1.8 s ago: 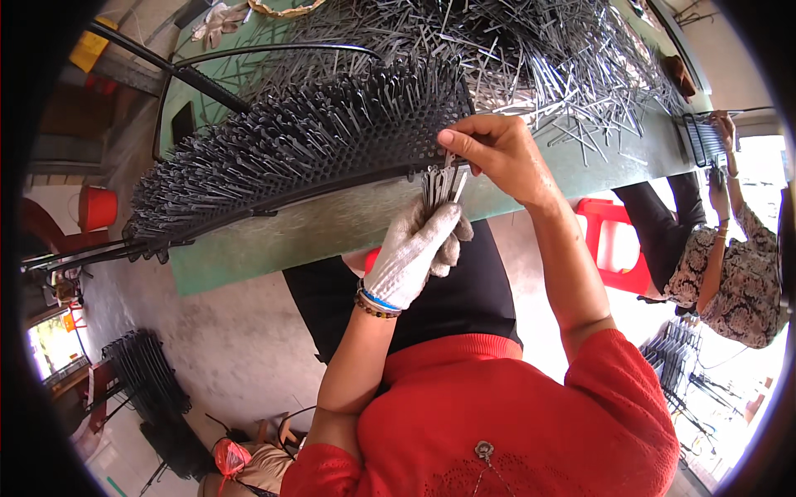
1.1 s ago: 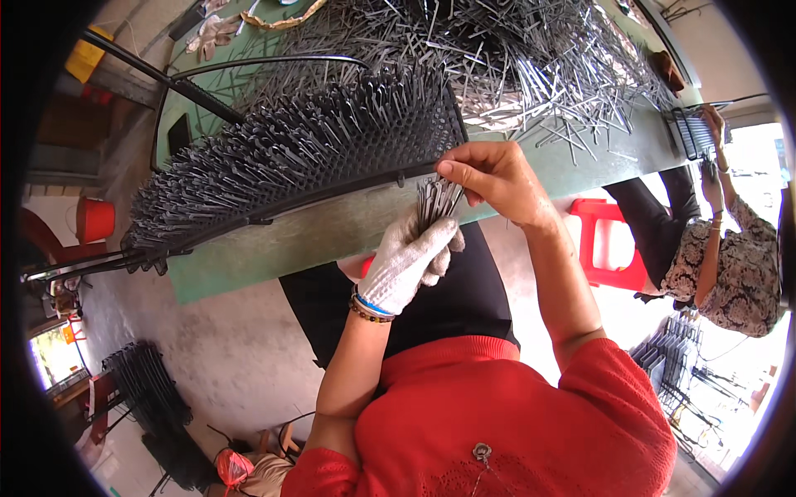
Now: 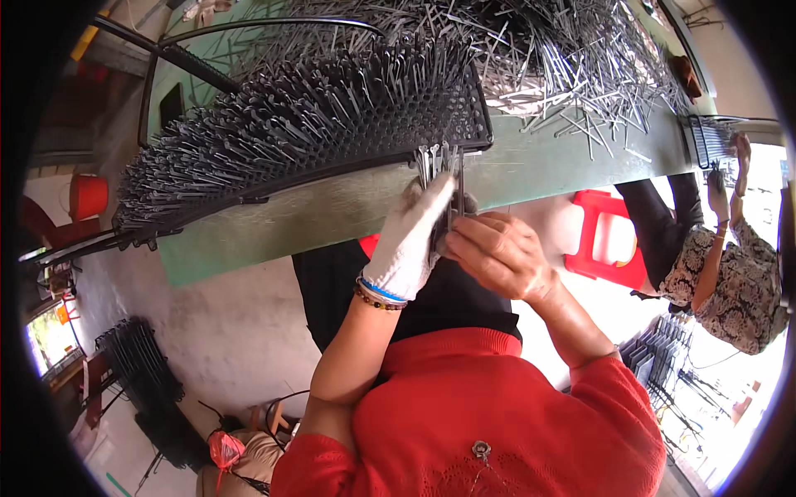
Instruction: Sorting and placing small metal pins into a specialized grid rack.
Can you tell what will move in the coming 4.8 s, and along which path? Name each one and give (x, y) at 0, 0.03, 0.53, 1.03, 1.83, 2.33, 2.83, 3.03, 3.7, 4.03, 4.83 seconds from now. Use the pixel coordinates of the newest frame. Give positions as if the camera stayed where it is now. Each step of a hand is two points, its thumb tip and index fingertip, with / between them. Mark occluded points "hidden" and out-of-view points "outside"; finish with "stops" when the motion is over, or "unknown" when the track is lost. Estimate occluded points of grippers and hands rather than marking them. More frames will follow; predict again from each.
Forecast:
bundle of metal pins: (438, 181) (440, 178) (339, 210) (368, 192) (429, 202) (447, 178) (428, 176) (445, 178) stops
thin metal pin: hidden hidden hidden hidden hidden hidden (498, 140) (511, 83) (470, 60) (469, 67) (460, 68)
left hand: (440, 178)/(456, 183) (447, 183)/(458, 187) (353, 204)/(365, 199) (384, 202)/(387, 200) (454, 211)/(454, 207) (465, 190)/(471, 194) (447, 188)/(450, 202) (461, 193)/(465, 200) (450, 187)/(462, 186) (453, 188)/(464, 186) (455, 197)/(466, 193)
right hand: (459, 249)/(458, 237) (456, 253)/(456, 238) (459, 237)/(458, 230) (435, 210)/(434, 190) (456, 182)/(450, 178) (478, 165)/(471, 165) (524, 113)/(514, 106) (525, 69)/(520, 55) (483, 45)/(481, 34) (480, 54)/(481, 42) (470, 69)/(470, 49)

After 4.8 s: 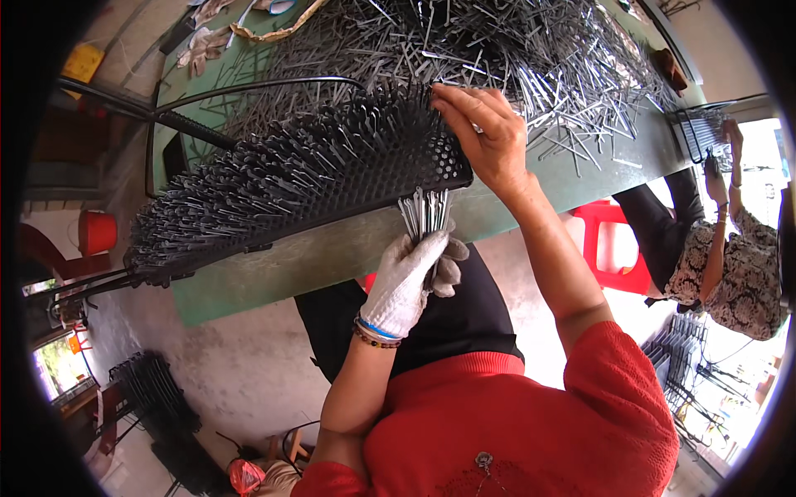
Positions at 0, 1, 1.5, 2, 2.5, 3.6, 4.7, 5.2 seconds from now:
bundle of metal pins: (425, 220) (423, 221) (406, 222) (393, 222) (400, 219) (398, 224) (393, 218) (404, 222)
thin metal pin: hidden hidden hidden (432, 184) (413, 110) hidden hidden hidden
thin metal pin: hidden hidden hidden hidden hidden hidden (436, 207) (415, 112)
left hand: (440, 235)/(452, 229) (439, 233)/(454, 242) (423, 229)/(437, 223) (407, 228)/(417, 219) (412, 232)/(427, 224) (412, 237)/(421, 225) (416, 229)/(424, 223) (421, 235)/(428, 228)
right hand: (442, 108)/(439, 90) (440, 109)/(434, 96) (427, 190)/(429, 181) (440, 146)/(439, 130) (416, 100)/(418, 77) (396, 135)/(396, 119) (448, 153)/(445, 151) (420, 93)/(424, 79)

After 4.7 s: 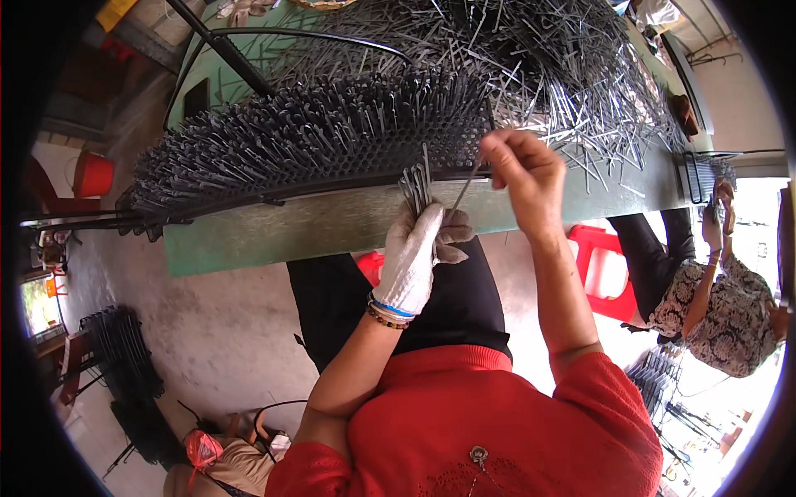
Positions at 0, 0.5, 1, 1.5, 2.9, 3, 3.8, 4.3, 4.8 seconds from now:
bundle of metal pins: (418, 194) (428, 200) (425, 199) (430, 194) (435, 192) stops
thin metal pin: (465, 188) (463, 96) (448, 104) hidden hidden hidden hidden hidden hidden
thin metal pin: hidden hidden hidden hidden hidden hidden (503, 107) (483, 102) (469, 106)
right hand: (486, 139)/(482, 138) (472, 80)/(477, 69) (458, 91)/(464, 86) (451, 147)/(452, 141) (464, 115)/(470, 96) (471, 123)/(475, 102) (523, 91)/(518, 86) (495, 88)/(498, 77) (481, 100)/(482, 89)

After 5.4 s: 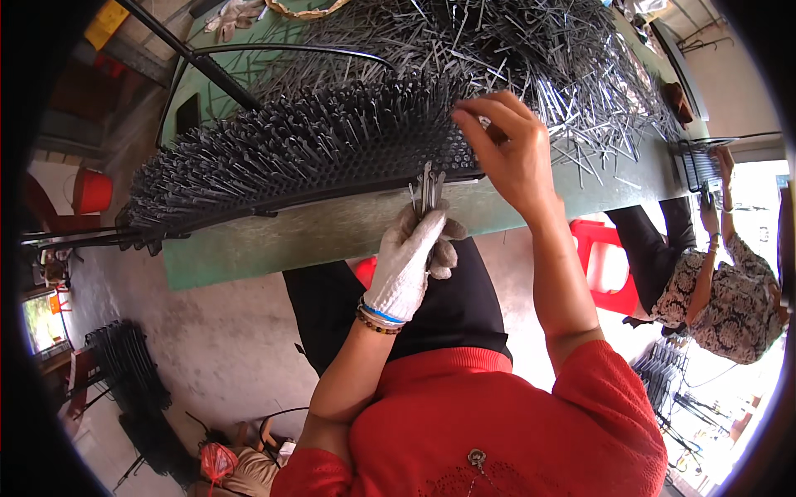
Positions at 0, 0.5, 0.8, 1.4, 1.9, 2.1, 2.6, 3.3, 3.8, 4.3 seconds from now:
thin metal pin: hidden (450, 193) (450, 201) (470, 178) (485, 97) (477, 98) hidden hidden hidden hidden
thin metal pin: hidden hidden hidden hidden hidden hidden (452, 184) (482, 104) (483, 105) (456, 117)
right hand: (461, 120)/(462, 108) (456, 163)/(453, 163) (460, 167)/(455, 164) (494, 144)/(490, 135) (499, 80)/(500, 68) (489, 81)/(491, 71) (470, 127)/(471, 118) (495, 84)/(496, 76) (502, 88)/(503, 79) (470, 108)/(472, 95)

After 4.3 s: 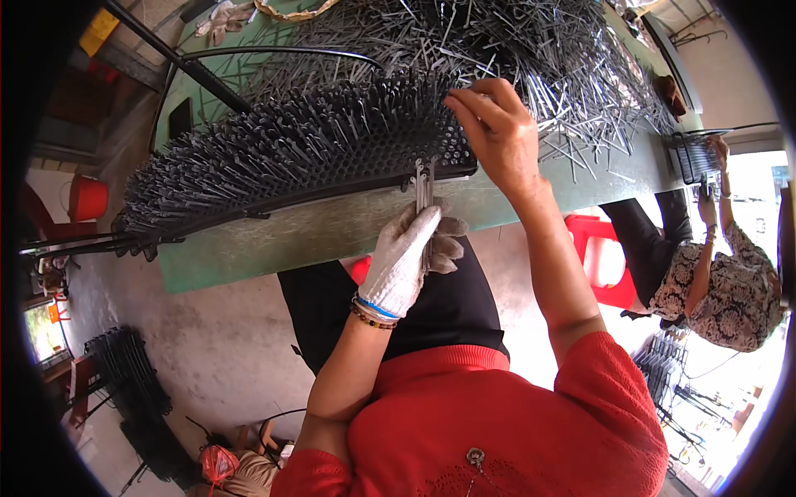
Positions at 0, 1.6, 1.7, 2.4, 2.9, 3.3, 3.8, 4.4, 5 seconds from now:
bundle of metal pins: (424, 193) (423, 197) (421, 199) (420, 197) (403, 197) (386, 200) (383, 205) (384, 208) (392, 219)
thin metal pin: hidden (441, 180) (439, 181) (439, 181) (432, 184) (392, 115) (368, 106) (357, 127) hidden
left hand: (432, 214)/(445, 209) (437, 213)/(443, 213) (436, 215)/(442, 213) (431, 214)/(440, 215) (416, 213)/(429, 204) (398, 213)/(409, 205) (395, 224)/(409, 222) (394, 229)/(410, 228) (402, 237)/(416, 234)
right hand: (459, 104)/(461, 91) (485, 85)/(487, 80) (486, 86)/(490, 77) (471, 106)/(471, 94) (434, 146)/(433, 134) (402, 96)/(400, 76) (379, 99)/(373, 77) (370, 118)/(360, 104) (382, 184)/(385, 179)

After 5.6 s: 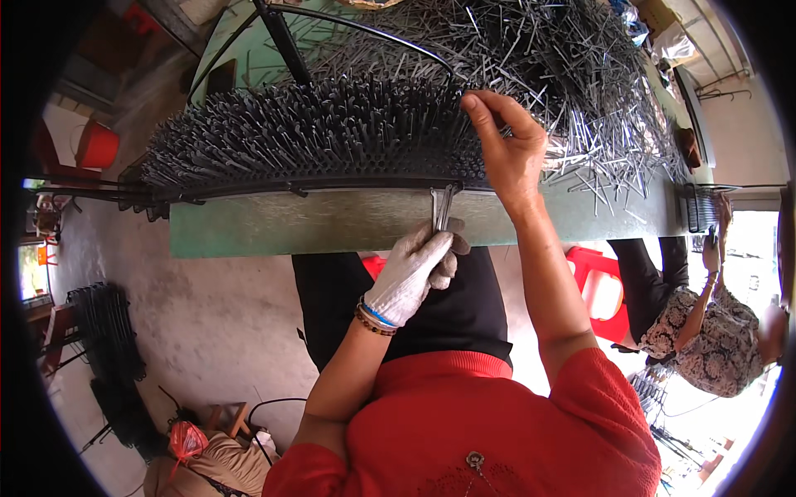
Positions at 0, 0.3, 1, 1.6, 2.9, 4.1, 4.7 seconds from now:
thin metal pin: (460, 119) (450, 118) (437, 133) (433, 136) hidden hidden hidden
thin metal pin: hidden hidden hidden hidden (451, 199) (458, 113) hidden
right hand: (469, 104)/(470, 96) (460, 104)/(464, 93) (449, 128)/(451, 115) (445, 132)/(446, 117) (463, 179)/(455, 173) (463, 103)/(471, 91) (465, 147)/(470, 135)

